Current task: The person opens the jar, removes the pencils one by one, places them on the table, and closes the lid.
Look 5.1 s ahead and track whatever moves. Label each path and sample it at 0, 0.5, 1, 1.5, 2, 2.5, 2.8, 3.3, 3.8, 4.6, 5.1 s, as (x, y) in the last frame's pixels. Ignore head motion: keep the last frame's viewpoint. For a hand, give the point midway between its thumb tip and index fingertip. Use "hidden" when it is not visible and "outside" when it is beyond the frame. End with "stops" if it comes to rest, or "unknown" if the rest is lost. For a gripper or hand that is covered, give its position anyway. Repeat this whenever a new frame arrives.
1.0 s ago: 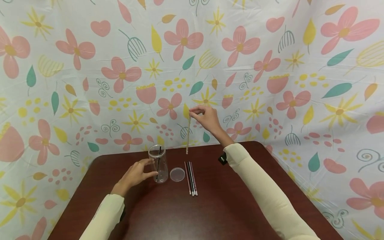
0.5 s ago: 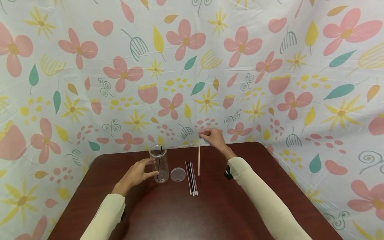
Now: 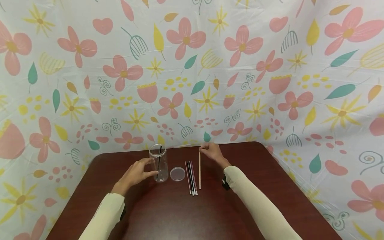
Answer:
yellow pencil: (200, 169) (197, 176) (196, 177) stops
right hand: (206, 149) (201, 158) (199, 161) (199, 162) (197, 156) (179, 146) (171, 144) (167, 145) (164, 147) (160, 147) (160, 147)

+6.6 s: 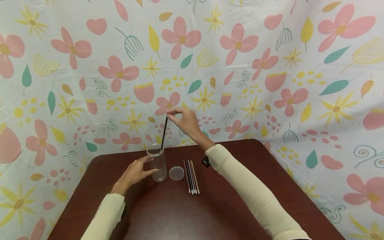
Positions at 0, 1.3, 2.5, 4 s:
dark green pencil: (164, 133) (199, 152) (197, 172) (196, 176)
right hand: (173, 114) (204, 131) (201, 153) (197, 156)

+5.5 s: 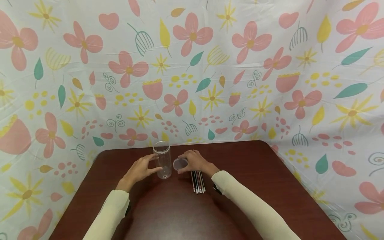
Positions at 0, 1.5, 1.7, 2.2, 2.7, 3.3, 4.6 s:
round clear plastic lid: (181, 164) (163, 143) stops
right hand: (184, 165) (166, 145) stops

